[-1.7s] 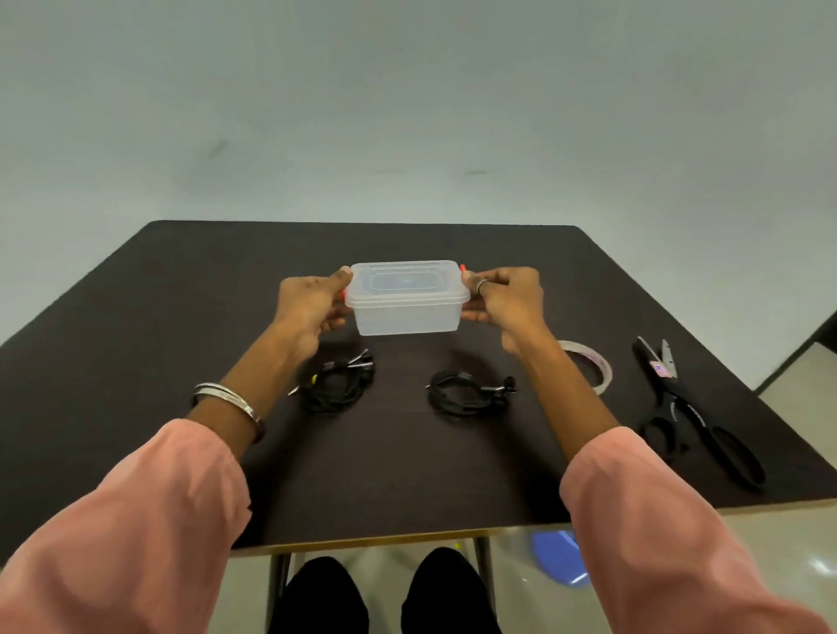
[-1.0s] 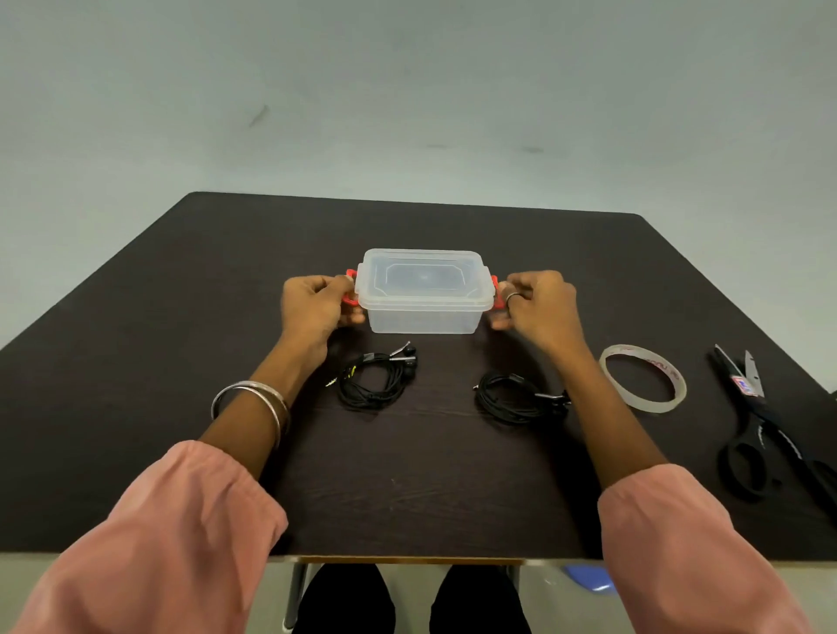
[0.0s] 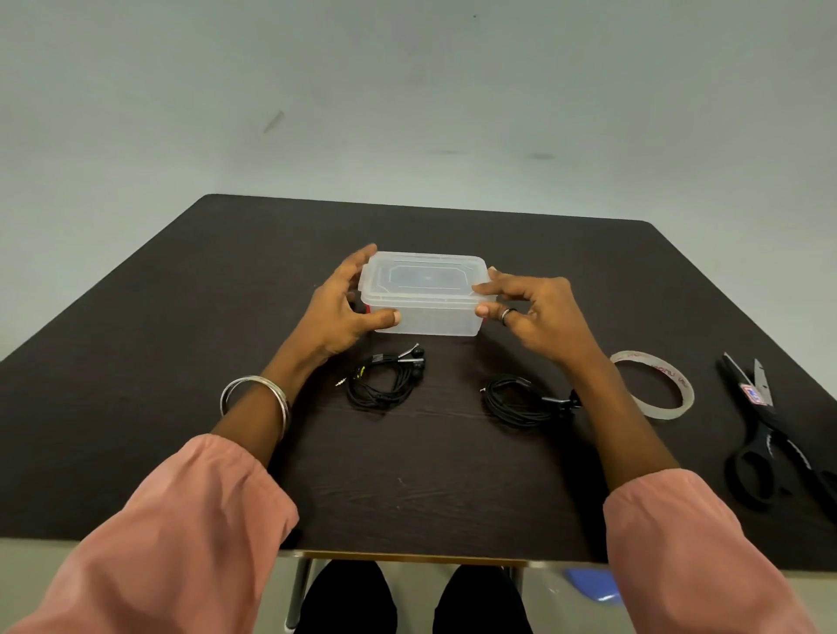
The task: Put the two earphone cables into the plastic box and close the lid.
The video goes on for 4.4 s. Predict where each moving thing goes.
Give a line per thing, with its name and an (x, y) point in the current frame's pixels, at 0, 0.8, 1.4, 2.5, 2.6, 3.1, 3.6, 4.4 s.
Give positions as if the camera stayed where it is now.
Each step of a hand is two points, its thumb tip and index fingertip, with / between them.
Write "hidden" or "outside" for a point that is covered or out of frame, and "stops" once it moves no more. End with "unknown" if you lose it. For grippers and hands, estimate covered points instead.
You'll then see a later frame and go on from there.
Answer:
clear plastic lid: (426, 277) (546, 262) (531, 303) (538, 308) stops
coiled black earphones with yellow mark: (385, 379) (385, 379) (385, 379) (359, 287) (345, 267) (358, 274) (419, 275) (420, 297)
coiled black earphones: (526, 403) (526, 403) (526, 403) (482, 274) (462, 269) (432, 299) (451, 303) (451, 303)
left hand: (396, 318)/(376, 250) (400, 323)/(367, 242) (400, 336)/(356, 241) (343, 260)/(343, 264) (330, 240)/(329, 250) (344, 253)/(344, 266) (410, 247)/(409, 249) (413, 278)/(395, 282)
right hand: (481, 309)/(478, 287) (609, 267)/(581, 296) (578, 308)/(569, 320) (486, 254)/(487, 255) (464, 250)/(467, 251) (427, 288)/(441, 286) (504, 236)/(499, 240) (568, 270)/(561, 272)

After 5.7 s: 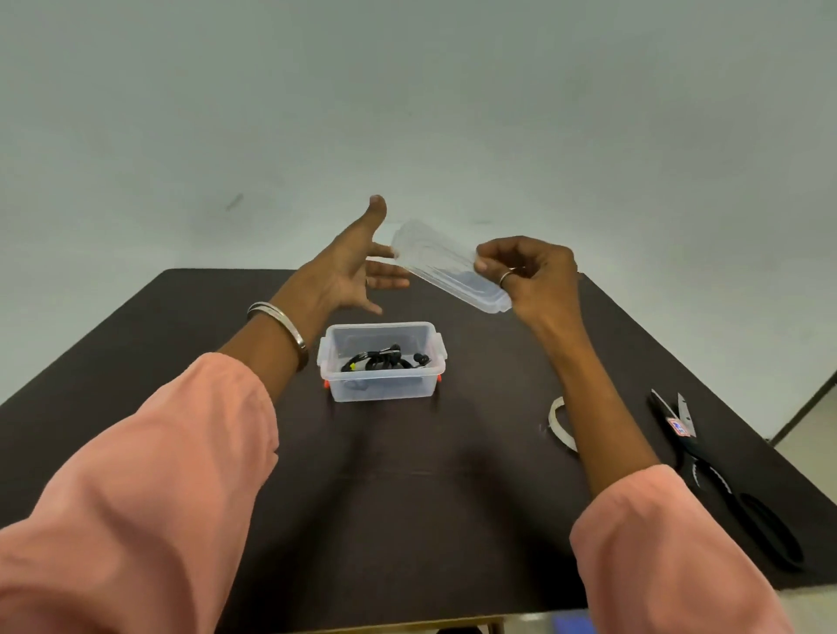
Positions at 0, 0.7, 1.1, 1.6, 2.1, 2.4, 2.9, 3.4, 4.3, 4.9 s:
clear plastic box with red latches: (382, 366) (382, 366) (382, 366) (379, 379) (379, 381) (379, 380) (381, 380) (549, 343) (613, 355) (613, 355)
clear plastic lid: (450, 267) (376, 328) (380, 346) (380, 345) (379, 347) (379, 347) (381, 347) (547, 315) (614, 329) (614, 329)
roll of clear tape: (570, 424) (570, 424) (570, 424) (570, 424) (570, 424) (570, 424) (570, 424) (570, 424) (570, 424) (619, 428)
black-handled scissors: (701, 461) (701, 461) (701, 461) (701, 461) (701, 461) (701, 461) (701, 461) (701, 461) (701, 461) (762, 473)
left hand: (388, 200)/(400, 257) (332, 310)/(329, 299) (331, 327)/(330, 321) (332, 340)/(331, 352) (330, 337)/(320, 348) (326, 337)/(330, 356) (331, 331)/(338, 354) (451, 278)/(485, 310) (622, 401)/(578, 339) (639, 452)/(585, 370)
right hand: (478, 260)/(480, 249) (429, 320)/(436, 326) (433, 333)/(439, 336) (429, 337)/(438, 361) (434, 339)/(435, 365) (433, 333)/(433, 349) (430, 336)/(435, 361) (599, 311)/(599, 313) (663, 376)/(698, 391) (692, 433)/(704, 433)

